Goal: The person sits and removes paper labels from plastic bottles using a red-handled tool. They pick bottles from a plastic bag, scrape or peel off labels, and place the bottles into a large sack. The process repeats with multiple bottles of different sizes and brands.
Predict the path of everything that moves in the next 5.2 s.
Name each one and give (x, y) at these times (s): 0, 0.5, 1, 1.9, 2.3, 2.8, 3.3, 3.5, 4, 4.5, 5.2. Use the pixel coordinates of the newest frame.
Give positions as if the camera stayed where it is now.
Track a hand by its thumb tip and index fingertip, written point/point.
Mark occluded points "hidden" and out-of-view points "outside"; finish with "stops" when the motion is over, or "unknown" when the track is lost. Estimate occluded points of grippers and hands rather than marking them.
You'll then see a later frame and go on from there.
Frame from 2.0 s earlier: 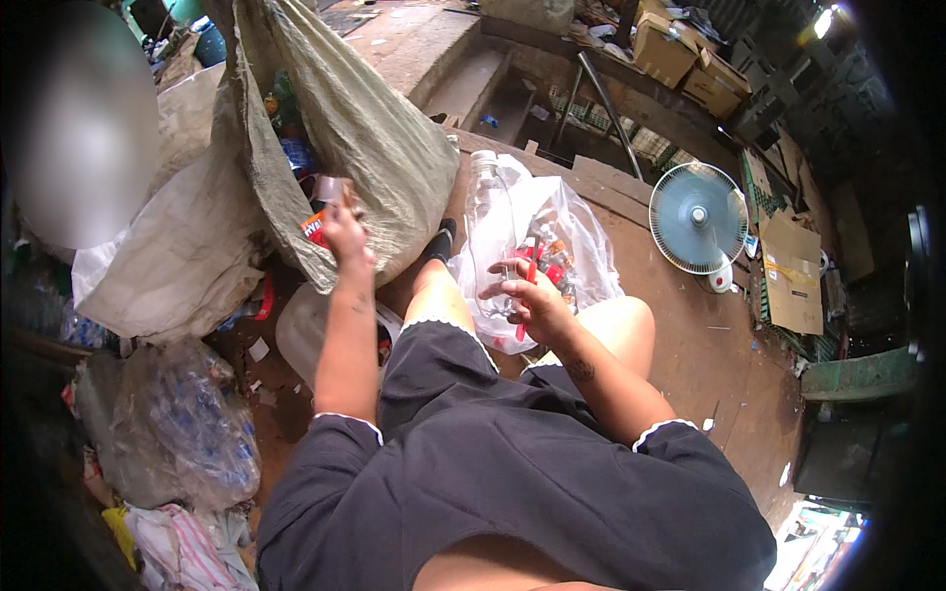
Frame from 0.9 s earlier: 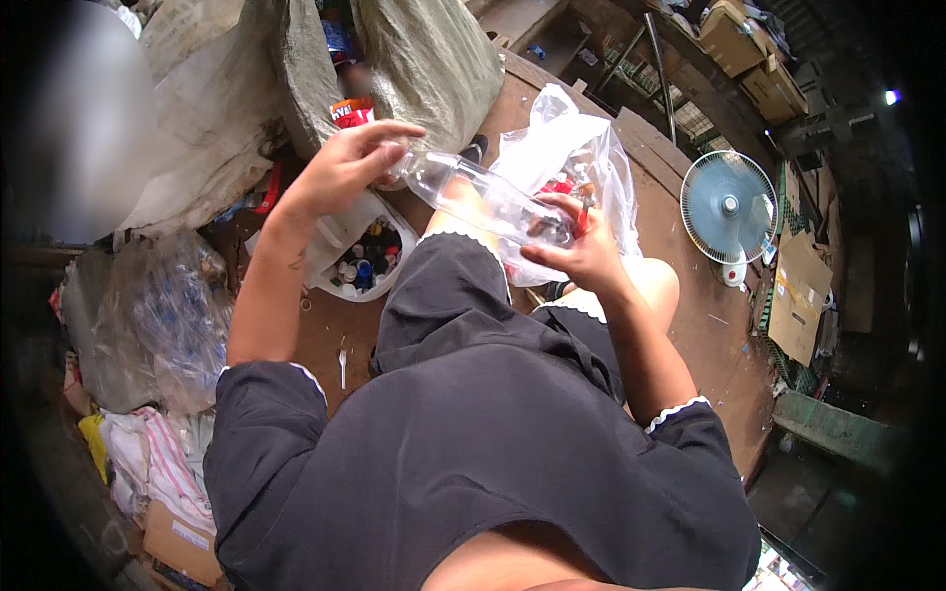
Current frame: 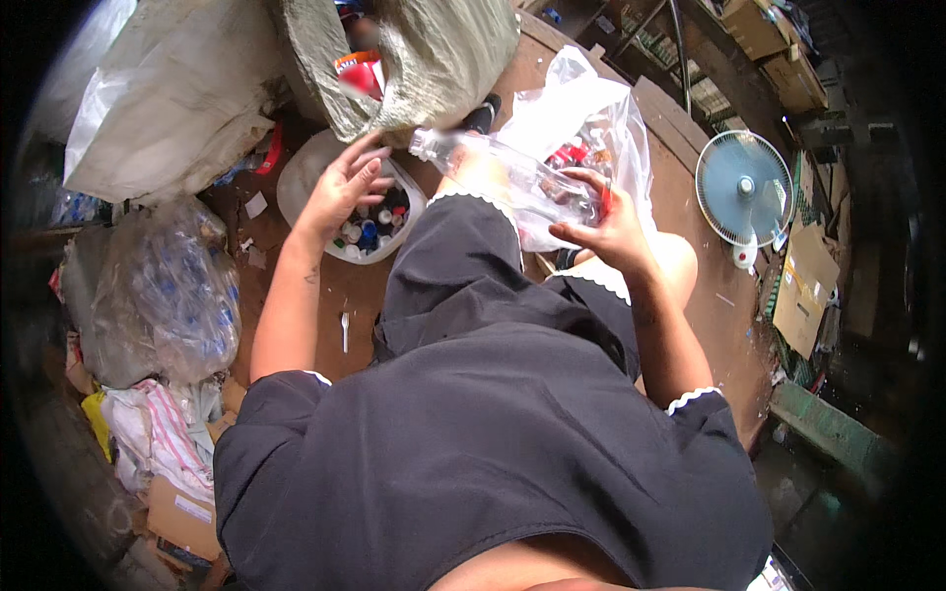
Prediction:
red-handled knife: (605, 202) (613, 185) (644, 157) (555, 215) (638, 169) (617, 137) (613, 162) (634, 154) (628, 175) (640, 202) (635, 204)
clear plastic bottle: (506, 177) outside hidden hidden hidden hidden hidden hidden hidden hidden hidden
clear A&W bottle: hidden hidden hidden hidden (610, 143) (590, 94) (587, 94) (589, 111) (601, 112) (600, 132) (593, 133)
orange-brown A&W label: hidden hidden hidden hidden (611, 134) (587, 112) (586, 102) (585, 125) (581, 122) (533, 81) (527, 84)
white bottle cap: hidden hidden hidden hidden (603, 100) (600, 49) (591, 24) (603, 41) (613, 36) (568, 45) (564, 49)
left hand: (377, 170)/(378, 144) (158, 57)/(175, 45) (462, 16)/(453, 5) (527, 75)/(523, 81) (580, 125)/(570, 128) (580, 110)/(580, 94) (560, 100)/(594, 115) (560, 117)/(602, 126) (560, 111)/(621, 139) (582, 142)/(579, 98) (573, 145)/(580, 109)
right hand: (552, 228)/(560, 177) (584, 196)/(581, 177) (639, 163)/(634, 154) (550, 226)/(558, 225) (619, 173)/(614, 177) (625, 140)/(608, 152) (618, 179)/(625, 151) (633, 169)/(642, 129) (622, 174)/(610, 155) (604, 205)/(635, 174) (598, 207)/(623, 172)

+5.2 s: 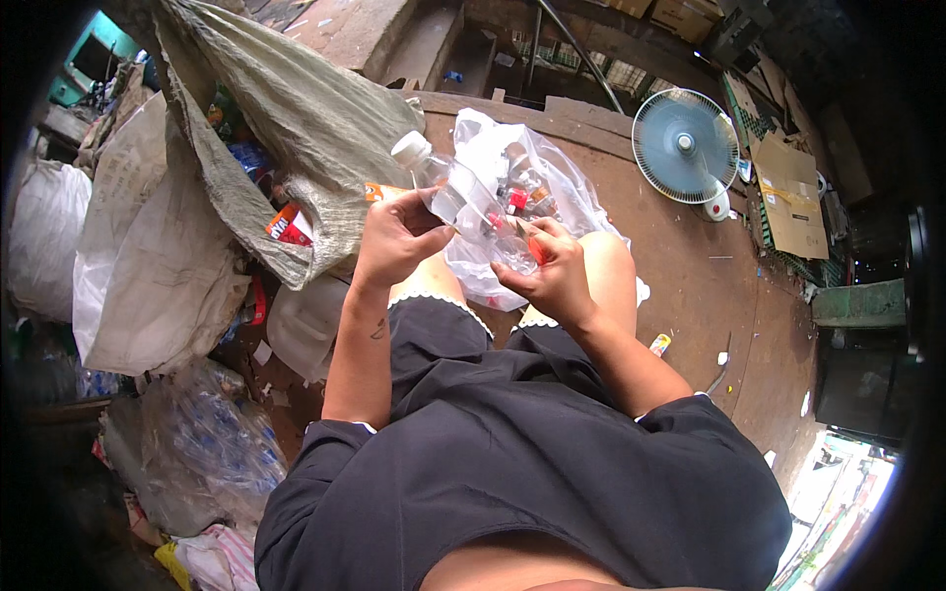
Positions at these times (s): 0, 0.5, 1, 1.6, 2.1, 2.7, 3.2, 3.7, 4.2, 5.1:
red-handled knife: (534, 247) (529, 246) (522, 252) (531, 244) (524, 253) (541, 239) (545, 265) (538, 260) (510, 282) (490, 265)
clear A&W bottle: (467, 207) (466, 204) (465, 210) (472, 198) (468, 206) (483, 189) (489, 199) (468, 231) (409, 285) (410, 282)
orange-brown A&W label: (393, 197) (394, 200) (389, 208) (429, 196) (425, 209) (438, 195) (377, 190) (291, 211) hidden hidden
white bottle cap: (411, 148) (417, 147) (416, 152) (432, 129) (418, 145) (461, 120) (458, 132) (421, 171) (332, 266) hidden
left hand: (450, 228)/(449, 191) (455, 231)/(451, 202) (443, 226)/(436, 223) (446, 211)/(438, 207) (449, 222)/(437, 201) (420, 206)/(426, 201) (352, 195)/(363, 188) (305, 227)/(307, 227) (327, 247)/(333, 253) (321, 302)/(323, 295)
right hand: (501, 267)/(512, 224) (496, 268)/(510, 224) (497, 270)/(511, 226) (490, 270)/(508, 226) (498, 269)/(511, 224) (502, 255)/(497, 234) (534, 245)/(500, 229) (524, 266)/(496, 248) (493, 302)/(462, 287) (458, 309)/(450, 268)

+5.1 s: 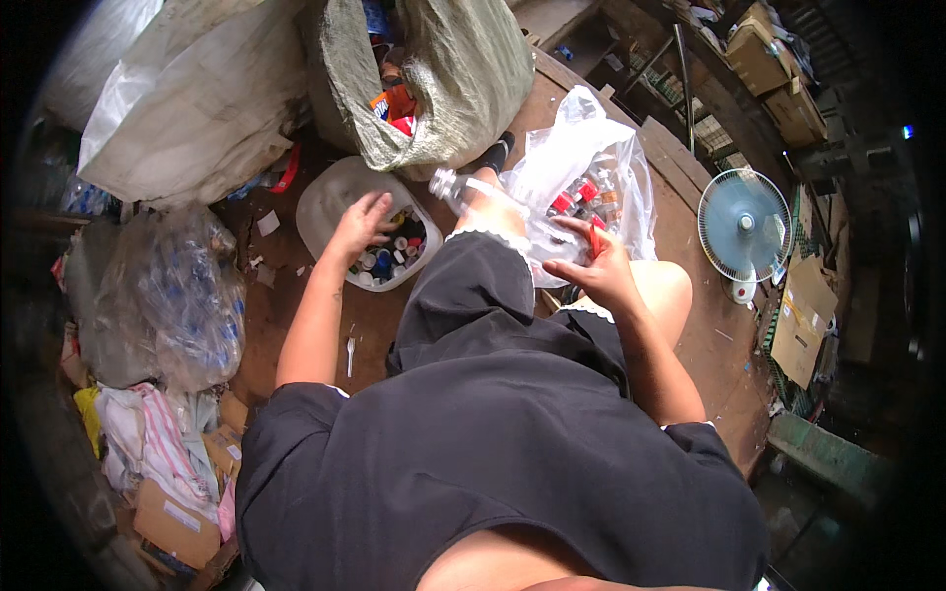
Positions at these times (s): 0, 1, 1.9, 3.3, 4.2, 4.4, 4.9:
red-handled knife: (596, 241) (445, 110) (515, 130) (606, 225) (630, 190) (647, 206) (622, 224)
clear A&W bottle: hidden hidden hidden hidden (609, 128) (602, 141) (594, 142)
large grey-green woven sack: (436, 81) (433, 35) (444, 41) (439, 48) (440, 23) stops
orange-brown A&W label: hidden hidden hidden hidden (606, 142) (601, 155) (593, 160)
left hand: (386, 195)/(382, 190) (359, 129)/(354, 145) (346, 151)/(353, 166) (365, 128)/(367, 115) (608, 144)/(606, 132) (590, 150)/(598, 137) (583, 162)/(581, 134)
right hand: (547, 267)/(553, 225) (445, 124)/(451, 127) (503, 131)/(504, 130) (604, 226)/(611, 228) (599, 199)/(602, 183) (656, 207)/(626, 206) (628, 233)/(607, 240)

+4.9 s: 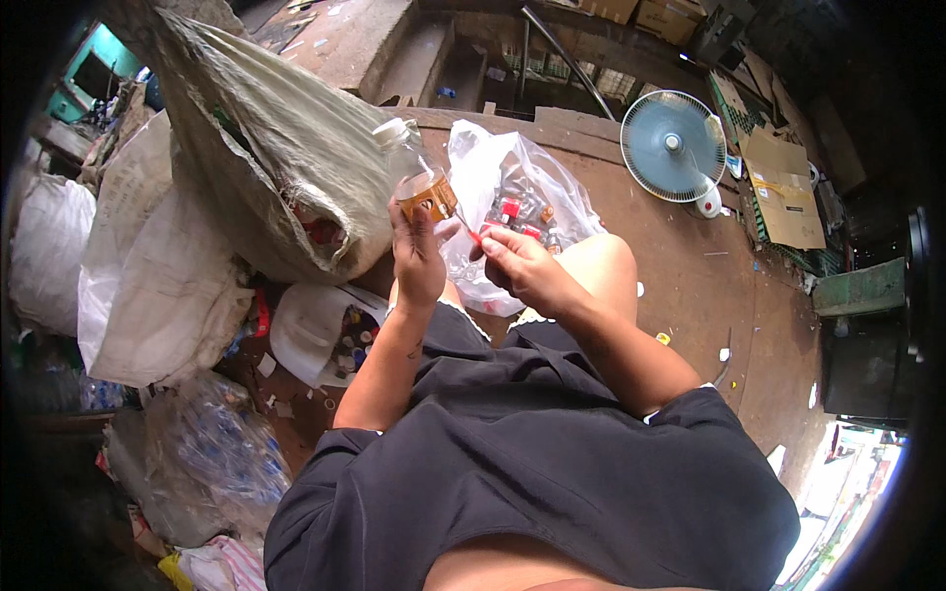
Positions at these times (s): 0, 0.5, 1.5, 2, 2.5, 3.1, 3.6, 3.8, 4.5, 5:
red-handled knife: (475, 236) (479, 203) (493, 229) (498, 220) (516, 244) (519, 246) (533, 248) (540, 240) (480, 294) (459, 290)
clear A&W bottle: (420, 185) (438, 199) (449, 208) (434, 202) (449, 200) (448, 205) (463, 220) (461, 223) (417, 308) (404, 315)
orange-brown A&W label: (427, 199) (443, 211) (452, 227) (421, 216) (403, 209) (394, 217) hidden hidden hidden hidden
white bottle cap: (390, 131) (407, 137) (429, 142) (404, 140) (398, 145) (404, 150) (410, 166) (407, 169) (352, 316) hidden
left hand: (413, 209)/(412, 183) (405, 224)/(429, 191) (440, 235)/(440, 207) (397, 222)/(466, 219) (441, 220)/(429, 196) (408, 222)/(415, 225) (312, 212)/(316, 216) (316, 237)/(314, 236) (343, 285)/(355, 310) (337, 315)/(348, 307)
right hand: (483, 241)/(471, 257) (494, 229)/(478, 184) (505, 228)/(484, 183) (500, 230)/(488, 205) (475, 270)/(491, 229) (485, 268)/(485, 239) (507, 275)/(500, 246) (510, 265)/(507, 240) (463, 318)/(454, 284) (450, 325)/(437, 289)

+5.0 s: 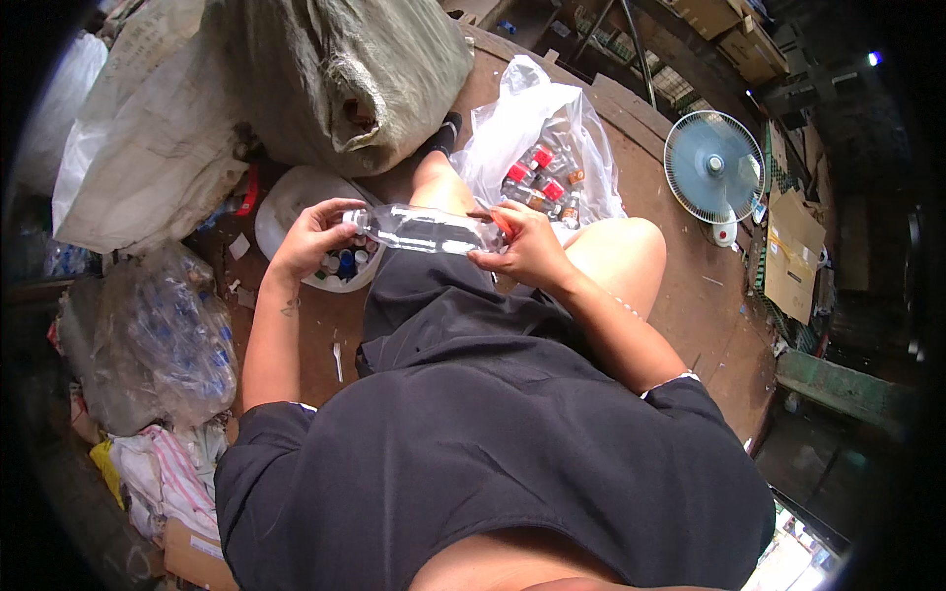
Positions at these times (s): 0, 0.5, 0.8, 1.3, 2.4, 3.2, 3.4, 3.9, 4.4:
red-handled knife: (500, 223) (532, 203) (526, 200) (599, 147) (565, 193) (565, 124) (552, 134) (577, 134) (573, 150)
clear A&W bottle: (429, 230) (430, 196) (340, 166) hidden hidden hidden hidden hidden hidden
clear A&W bottle: hidden hidden hidden hidden (528, 206) (529, 93) (515, 88) (527, 93) (548, 119)
orange-brown A&W label: hidden hidden hidden hidden (535, 201) (528, 105) (514, 98) (528, 100) (539, 122)
white bottle cap: hidden hidden hidden hidden (557, 191) (535, 42) (516, 28) (521, 21) (565, 36)
left hand: (351, 209)/(364, 204) (364, 213)/(368, 187) (333, 169)/(340, 148) outside (492, 134)/(483, 141) (534, 130)/(506, 97) (523, 126)/(494, 94) (534, 136)/(515, 104) (541, 173)/(566, 152)
right hand: (477, 257)/(475, 214) (491, 232)/(486, 204) (494, 223)/(505, 188) (591, 154)/(589, 143) (547, 189)/(550, 196) (567, 142)/(557, 119) (558, 160)/(552, 129) (582, 162)/(587, 120) (567, 162)/(562, 129)

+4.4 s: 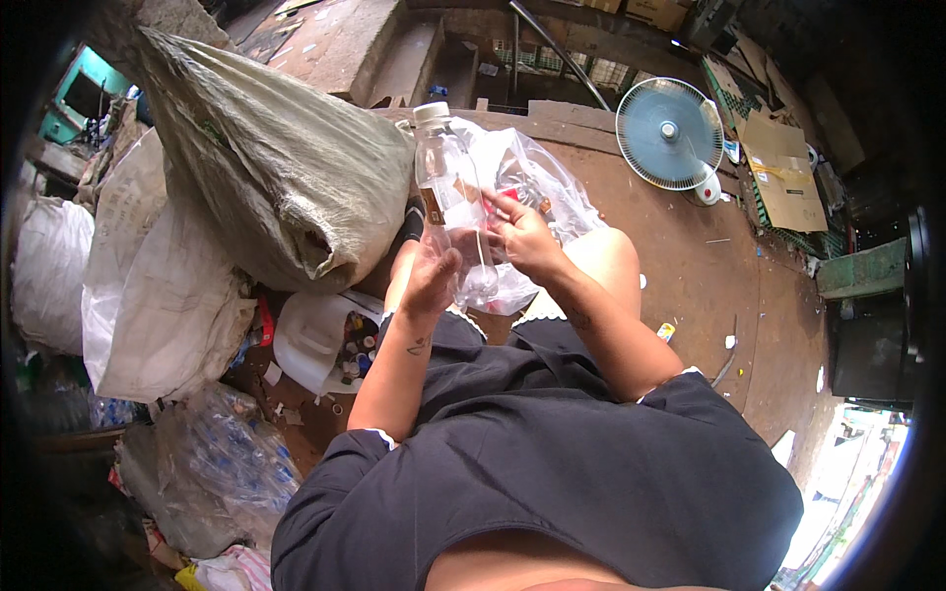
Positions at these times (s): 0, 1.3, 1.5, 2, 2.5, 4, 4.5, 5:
red-handled knife: (492, 204) (530, 212) (532, 220) (484, 241) (486, 234) (537, 170) (526, 216) (520, 208)
clear A&W bottle: (451, 192) (462, 179) (452, 198) (400, 270) (400, 274) hidden hidden hidden
white bottle cap: (432, 112) (414, 125) (394, 152) (320, 277) hidden hidden hidden hidden
left hand: (446, 250)/(477, 214) (337, 238)/(334, 235) (322, 252)/(320, 252) (315, 250)/(318, 263) (334, 289)/(332, 263) (271, 208)/(255, 193) (438, 189)/(427, 183) (439, 183)/(432, 186)
right hand: (490, 218)/(476, 190) (497, 239)/(506, 211) (510, 233)/(504, 212) (477, 248)/(448, 264) (457, 279)/(451, 246) (528, 180)/(522, 181) (520, 227)/(527, 223) (498, 249)/(504, 252)

